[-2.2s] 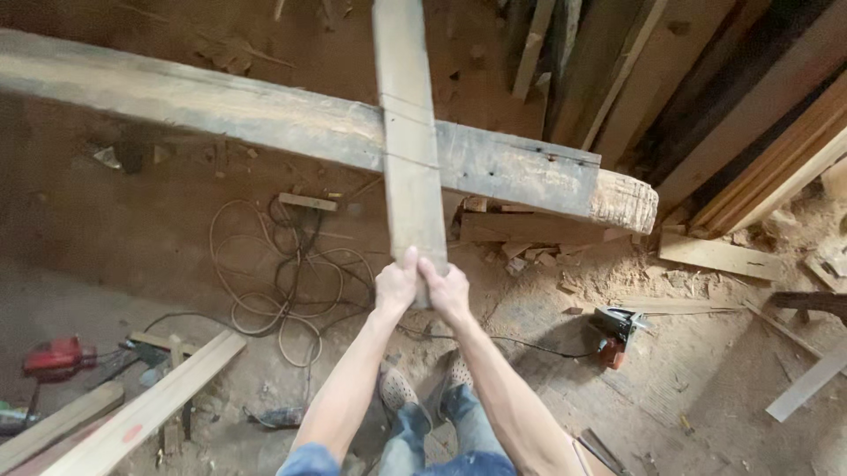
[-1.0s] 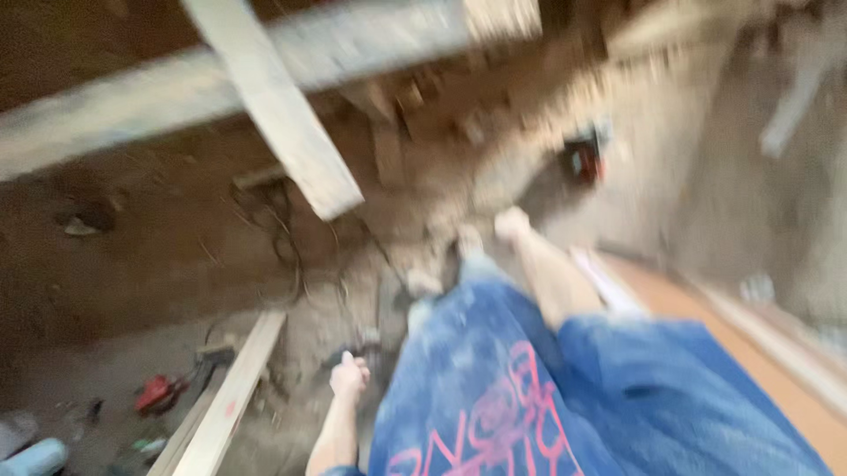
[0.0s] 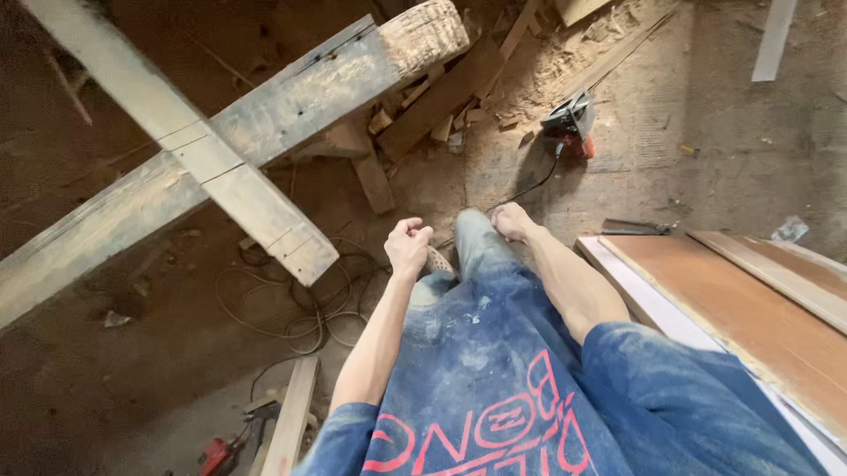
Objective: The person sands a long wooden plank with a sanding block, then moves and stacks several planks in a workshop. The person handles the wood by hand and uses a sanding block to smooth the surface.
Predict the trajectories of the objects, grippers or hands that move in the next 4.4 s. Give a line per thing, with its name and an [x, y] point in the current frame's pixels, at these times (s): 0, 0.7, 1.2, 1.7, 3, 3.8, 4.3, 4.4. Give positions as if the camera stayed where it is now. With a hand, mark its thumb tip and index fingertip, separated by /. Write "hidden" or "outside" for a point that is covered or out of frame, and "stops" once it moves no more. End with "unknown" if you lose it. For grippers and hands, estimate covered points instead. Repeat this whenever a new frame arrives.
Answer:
left hand: [427, 227]/[419, 220] [528, 12]/[519, 17] [492, 45]/[487, 53] [497, 65]/[495, 72] [412, 62]/[407, 67] [393, 192]/[406, 181] [387, 213]/[393, 205] [377, 231]/[381, 224]
right hand: [498, 220]/[492, 228] [513, 56]/[514, 67] [484, 60]/[495, 47] [479, 62]/[479, 50] [572, 79]/[578, 85] [367, 105]/[359, 101] [393, 149]/[392, 151] [375, 186]/[379, 187]

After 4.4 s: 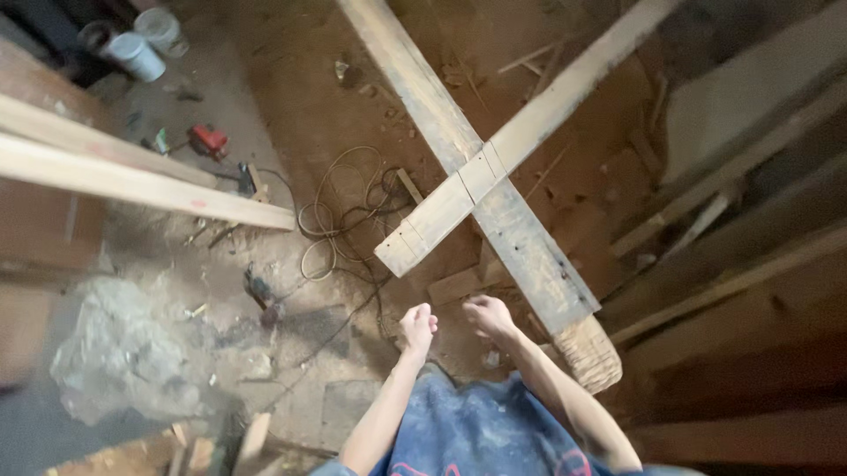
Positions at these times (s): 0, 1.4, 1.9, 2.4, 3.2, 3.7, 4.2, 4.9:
weathered grey plank with saw cuts: [527, 130] [510, 118] [503, 114] [458, 159] stops
long pale plank with small red marks: [126, 182] [126, 182] [126, 182] [126, 182] [126, 182] outside outside [170, 27]
left hand: [425, 306]/[430, 308] [372, 311]/[374, 312] [356, 271]/[368, 277] [291, 342]/[312, 342] [52, 177]/[51, 193] outside outside [41, 25]/[62, 24]
right hand: [465, 306]/[463, 307] [386, 233]/[386, 241] [394, 233]/[396, 244] [335, 282]/[338, 293] [112, 187]/[118, 193] outside outside outside

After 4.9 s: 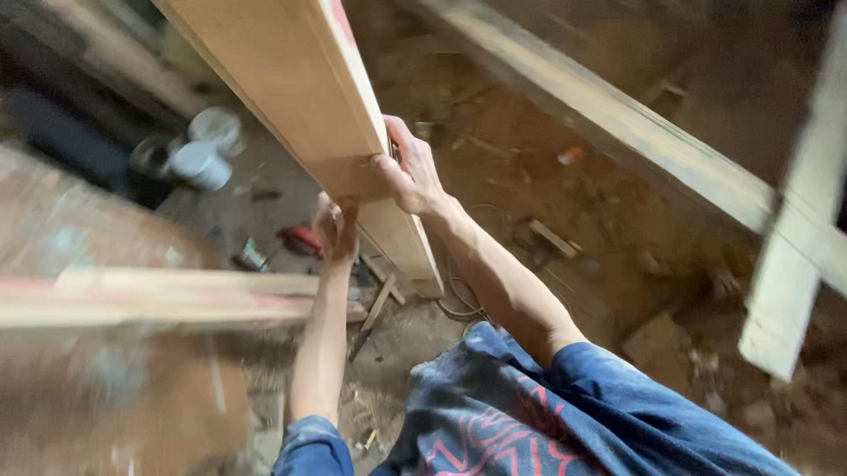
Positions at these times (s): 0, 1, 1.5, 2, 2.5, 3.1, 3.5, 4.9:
long pale plank with small red marks: [331, 139] [700, 87] [602, 35] [594, 73] [604, 35] [581, 49] outside hidden
long grooved plank with red paint patches: [146, 311] [146, 311] hidden hidden hidden hidden hidden [78, 297]
left hand: [352, 198]/[344, 185] [690, 110]/[662, 81] [631, 78]/[628, 39] [530, 84]/[534, 52] [535, 91]/[541, 56] [502, 80]/[514, 48] [522, 108]/[517, 88] [46, 275]/outside
right hand: [377, 161]/[371, 118] [834, 92]/[837, 82] [724, 117]/[738, 81] [581, 127]/[569, 129] [584, 82]/[614, 72] [549, 85]/[574, 73] [552, 82]/[583, 55] [324, 249]/[337, 245]

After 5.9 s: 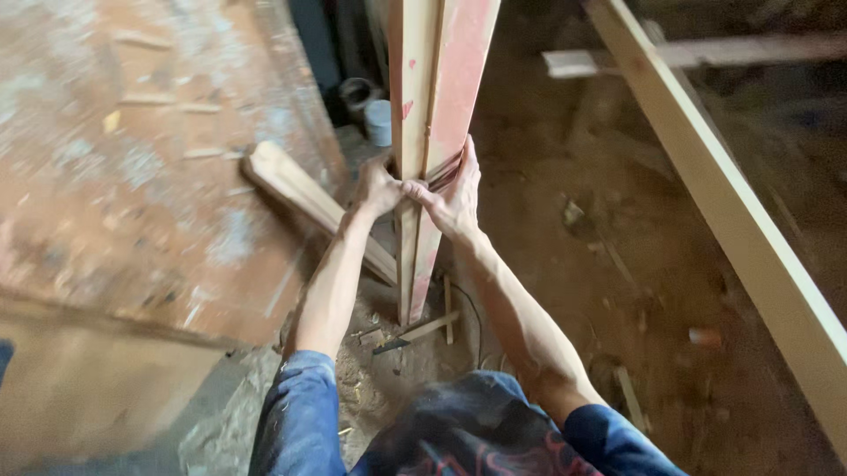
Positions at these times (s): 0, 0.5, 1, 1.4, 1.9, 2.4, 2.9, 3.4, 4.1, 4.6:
long grooved plank with red paint patches: [430, 145] [609, 223] [661, 304] [702, 316] [800, 242] outside outside outside outside outside
left hand: [422, 181]/[410, 157] [584, 242]/[594, 213] [597, 303]/[586, 282] [612, 310]/[592, 289] [769, 236]/[735, 228] outside/[835, 202] outside outside outside outside
right hand: [402, 188]/[471, 133] [593, 229]/[646, 226] [626, 306]/[679, 302] [639, 312]/[681, 311] [843, 230]/outside outside outside outside outside outside

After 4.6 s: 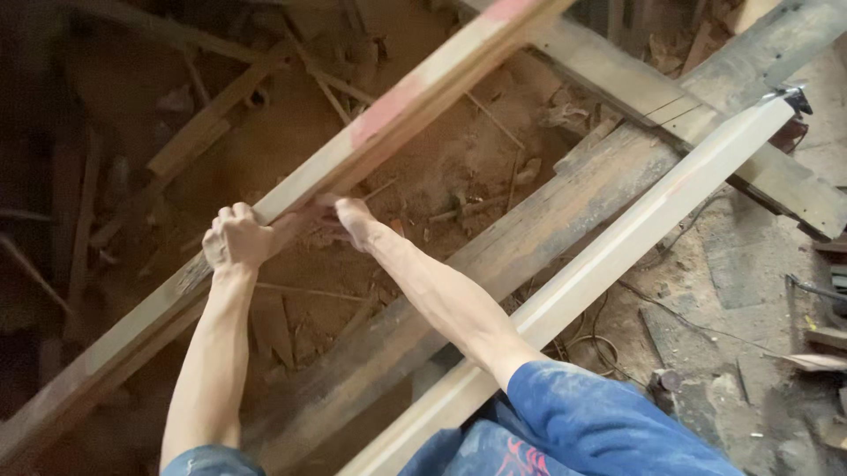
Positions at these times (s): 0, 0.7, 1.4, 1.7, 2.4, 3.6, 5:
long grooved plank with red paint patches: [291, 212] [226, 393] stops
left hand: [295, 219]/[245, 218] [342, 278]/[304, 283] outside outside outside outside outside
right hand: [328, 199]/[317, 204] [423, 300]/[413, 282] outside outside outside outside outside

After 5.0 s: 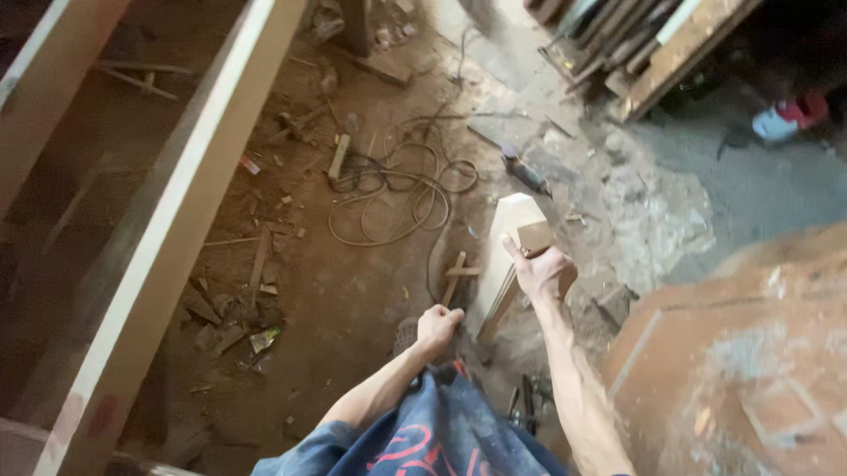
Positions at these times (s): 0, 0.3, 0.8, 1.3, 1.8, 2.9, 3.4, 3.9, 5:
shorter pale plank with chamfered ends: [507, 271] [467, 199] [440, 115] [350, 90] [304, 37] [174, 63] [167, 77] [164, 78] [282, 68]
left hand: [459, 315]/[451, 323] [446, 283]/[415, 251] [393, 210]/[359, 182] [355, 120]/[337, 96] [294, 31]/[298, 34] [125, 29]/[146, 40] [101, 43]/[124, 48] [109, 66]/[125, 67] [379, 93]/[379, 98]
right hand: [505, 241]/[529, 252] [480, 147]/[494, 163] [495, 6]/[500, 19] [385, 66]/[371, 83] [319, 67]/[314, 83] [243, 92]/[242, 117] [226, 48]/[250, 63] [174, 38]/[182, 44] [257, 1]/[255, 23]

